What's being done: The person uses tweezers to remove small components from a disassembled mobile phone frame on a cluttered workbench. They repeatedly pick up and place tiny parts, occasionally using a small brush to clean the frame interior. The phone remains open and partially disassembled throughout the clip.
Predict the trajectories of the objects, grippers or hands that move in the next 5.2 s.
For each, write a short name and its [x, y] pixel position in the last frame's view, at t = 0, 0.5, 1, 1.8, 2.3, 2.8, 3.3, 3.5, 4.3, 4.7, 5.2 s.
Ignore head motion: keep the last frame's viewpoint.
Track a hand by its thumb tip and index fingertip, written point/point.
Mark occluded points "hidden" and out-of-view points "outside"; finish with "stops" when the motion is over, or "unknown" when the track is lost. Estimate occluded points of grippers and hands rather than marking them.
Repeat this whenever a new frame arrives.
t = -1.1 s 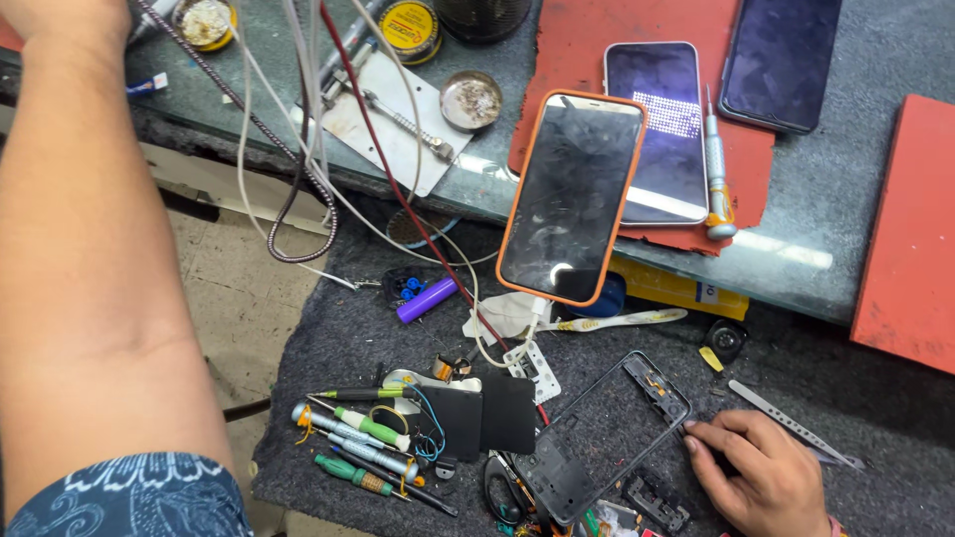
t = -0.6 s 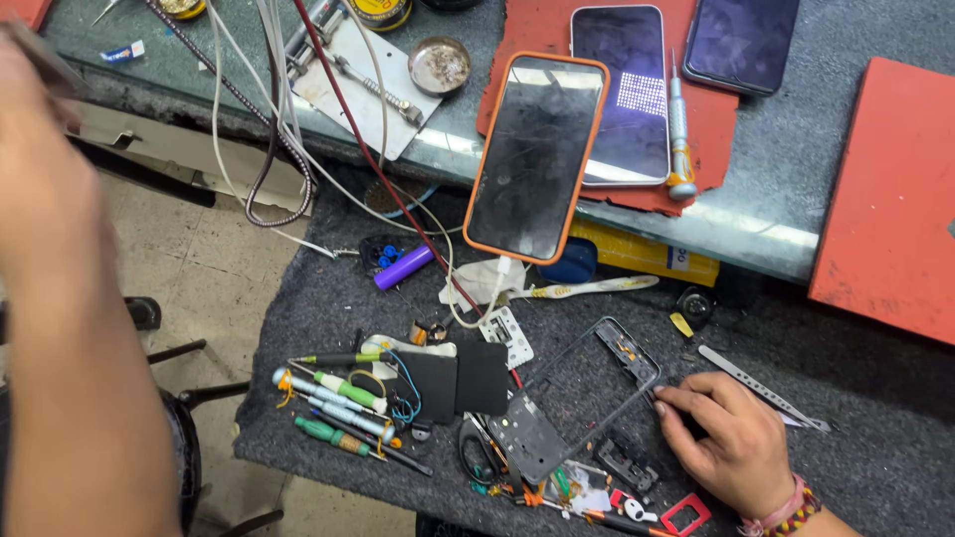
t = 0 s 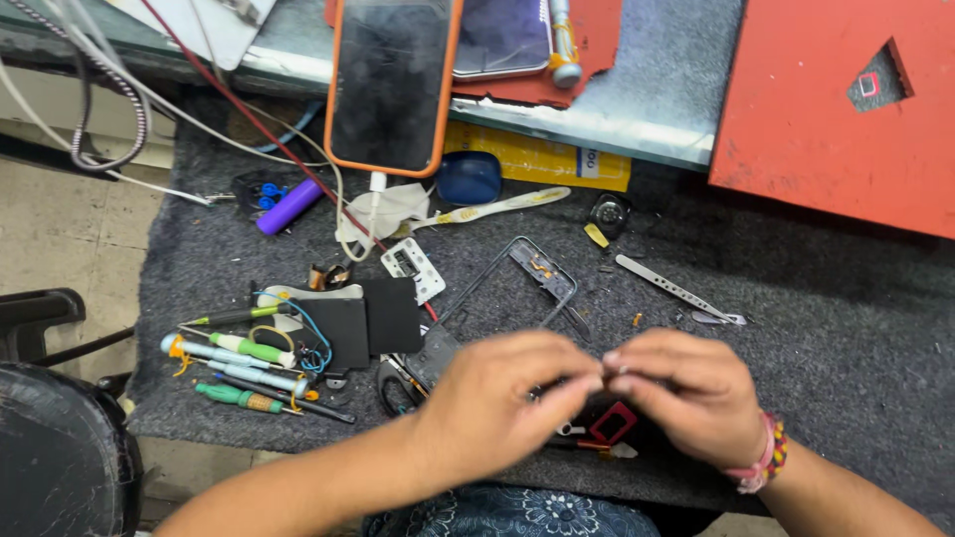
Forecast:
black phone frame: [489, 318] [520, 342] [530, 381] [525, 383] [525, 382] [522, 384] [524, 391] stops
small flat metal blade: [316, 209] [592, 320] [585, 317] [578, 317] [576, 317] [573, 319] [582, 321] [587, 324] [587, 330] [586, 324] [588, 332]
left hand: [587, 387]/[586, 365] [555, 347]/[525, 255] [545, 336]/[545, 288] [560, 330]/[558, 289] [559, 329]/[554, 286] [562, 329]/[563, 287] [565, 340]/[572, 308] [566, 342]/[574, 308] [567, 344]/[577, 313] [565, 341]/[574, 309] [568, 347]/[577, 316]
right hand: [618, 384]/[609, 363] [609, 333]/[605, 309] [595, 327]/[592, 308] [590, 332]/[588, 313] [587, 333]/[586, 313] [585, 335]/[581, 314] [600, 330]/[591, 309] [607, 335]/[597, 315] [607, 339]/[595, 322] [603, 339]/[596, 319] [608, 340]/[594, 329]

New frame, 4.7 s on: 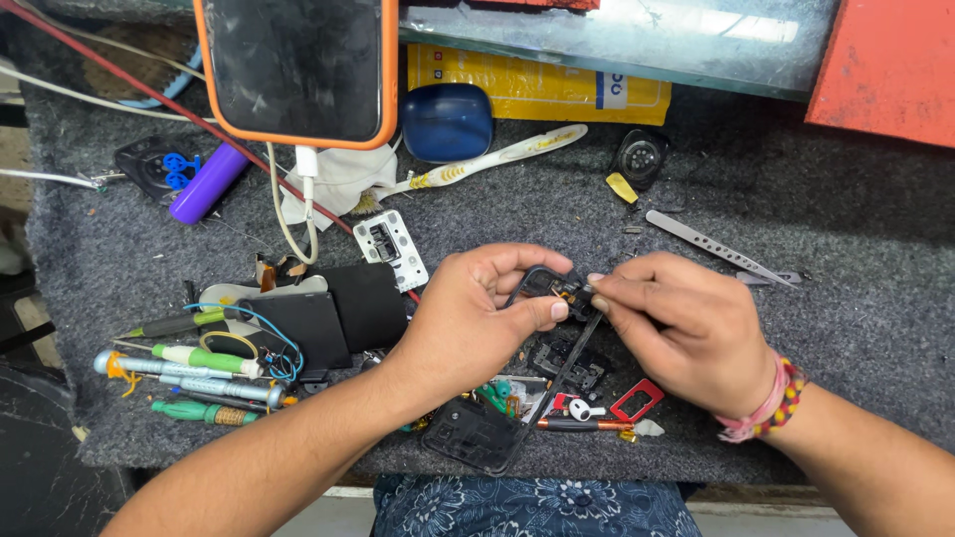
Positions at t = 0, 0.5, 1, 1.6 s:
black phone frame: [513, 371] [512, 375] [516, 374] [500, 322]
small flat metal blade: [586, 291] [589, 296] [591, 297] [731, 198]
left hand: [563, 311]/[572, 272] [567, 319]/[576, 281] [565, 313]/[573, 276] [530, 260]/[539, 200]
right hand: [607, 306]/[598, 284] [612, 305]/[595, 292] [615, 302]/[599, 290] [744, 205]/[756, 184]

